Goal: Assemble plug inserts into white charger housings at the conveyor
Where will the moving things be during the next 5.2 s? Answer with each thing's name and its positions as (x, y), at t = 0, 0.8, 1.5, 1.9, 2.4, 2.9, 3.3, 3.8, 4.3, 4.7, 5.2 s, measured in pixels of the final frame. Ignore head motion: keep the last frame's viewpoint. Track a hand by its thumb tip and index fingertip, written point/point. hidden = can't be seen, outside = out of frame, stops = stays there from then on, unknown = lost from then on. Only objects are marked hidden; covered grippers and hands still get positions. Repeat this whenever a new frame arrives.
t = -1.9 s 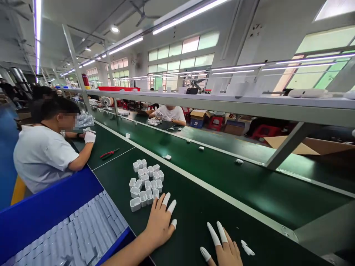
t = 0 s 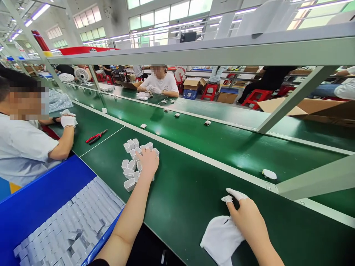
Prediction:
white charger housing: (155, 153) (201, 193) (205, 191) (202, 193) (204, 195) (203, 195) (203, 191) (204, 197) stops
white-capped plug insert: (269, 174) (237, 164) (220, 198) (215, 195) (221, 202) (224, 204) (223, 206) (221, 208) (217, 205) stops
left hand: (156, 157)/(155, 155) (205, 200)/(209, 185) (214, 206)/(215, 188) (215, 208)/(213, 187) (211, 210)/(217, 190) (213, 203)/(215, 196) (210, 198)/(213, 189) (215, 217)/(223, 194) (219, 219)/(219, 199) stops
right hand: (229, 199)/(227, 190) (231, 168)/(237, 160) (217, 204)/(229, 186) (221, 206)/(229, 185) (214, 205)/(220, 189) (217, 204)/(221, 194) (218, 208)/(216, 190) (225, 205)/(214, 206) (213, 202)/(206, 192) (212, 202)/(204, 190) (218, 200)/(209, 198)

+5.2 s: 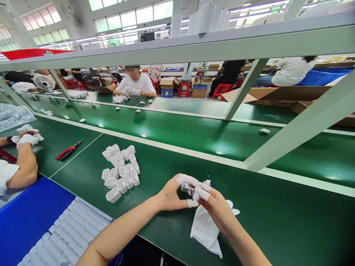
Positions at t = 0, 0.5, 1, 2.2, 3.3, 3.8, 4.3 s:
white charger housing: (185, 188) (188, 193) (188, 194) hidden hidden hidden (185, 193)
right hand: (196, 188)/(190, 188) (194, 193)/(189, 188) (200, 191)/(191, 199) (190, 205)/(182, 193) unknown

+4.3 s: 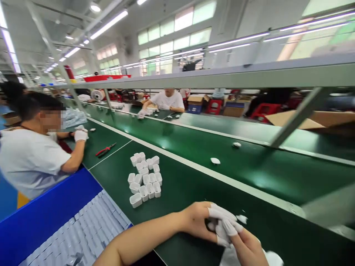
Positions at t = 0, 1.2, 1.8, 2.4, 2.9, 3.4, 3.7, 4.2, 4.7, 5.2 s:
white charger housing: (212, 224) (215, 226) (215, 215) (216, 219) (214, 219) (215, 219) (214, 219) (216, 220) (219, 215) (221, 219)
white-capped plug insert: (222, 231) (226, 235) (236, 215) (224, 216) (217, 216) (218, 216) (217, 217) (218, 219) (222, 214) (223, 215)
left hand: (231, 248)/(238, 225) (232, 254)/(236, 230) (226, 237)/(226, 201) (216, 230)/(222, 216) (217, 229)/(222, 216) (217, 229)/(221, 217) (217, 228)/(220, 217) (215, 227)/(220, 214) (222, 225)/(219, 201) (221, 232)/(223, 207)

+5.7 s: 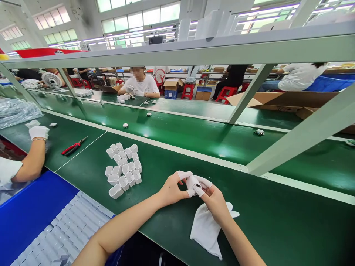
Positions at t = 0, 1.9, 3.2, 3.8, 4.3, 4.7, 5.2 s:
white charger housing: (192, 187) (197, 208) (186, 191) (185, 187) stops
white-capped plug insert: (194, 184) (197, 196) (189, 191) (188, 188) stops
left hand: (194, 193)/(193, 175) (192, 215)/(190, 191) (183, 191)/(182, 185) (182, 187)/(180, 184) (182, 188)/(180, 183) stops
right hand: (194, 185)/(193, 178) (202, 210)/(200, 194) (194, 196)/(191, 191) (190, 191)/(187, 191) (191, 190)/(189, 184) (190, 195)/(184, 187) (189, 193)/(188, 187)

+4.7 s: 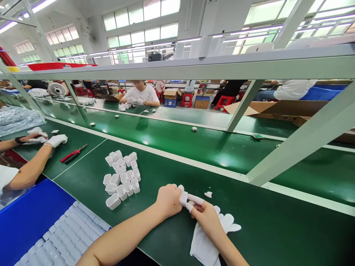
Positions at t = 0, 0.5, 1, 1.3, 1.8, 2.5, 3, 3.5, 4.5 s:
white-capped plug insert: (186, 199) (186, 198) (185, 198) (186, 198) (213, 192) (221, 204) (233, 193) (225, 200) (214, 200)
left hand: (179, 201)/(179, 195) (180, 200)/(180, 192) (178, 199)/(178, 193) (179, 201)/(179, 195) (187, 201)/(181, 189) (207, 210)/(208, 186) (218, 203)/(228, 182) (234, 218)/(222, 194) (226, 223)/(225, 197)
right hand: (188, 205)/(183, 197) (188, 203)/(187, 197) (189, 203)/(187, 195) (189, 202)/(187, 196) (216, 198)/(216, 189) (231, 206)/(213, 201) (236, 186)/(213, 187) (248, 201)/(211, 193) (228, 196)/(200, 189)

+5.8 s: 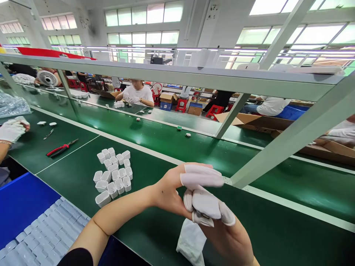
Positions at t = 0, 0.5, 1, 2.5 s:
left hand: (214, 233)/(220, 190) (218, 241)/(221, 201) (214, 221)/(219, 201) (213, 219)/(216, 202)
right hand: (217, 199)/(202, 212) (220, 205)/(202, 205) (214, 198)/(195, 191) (220, 202)/(196, 186)

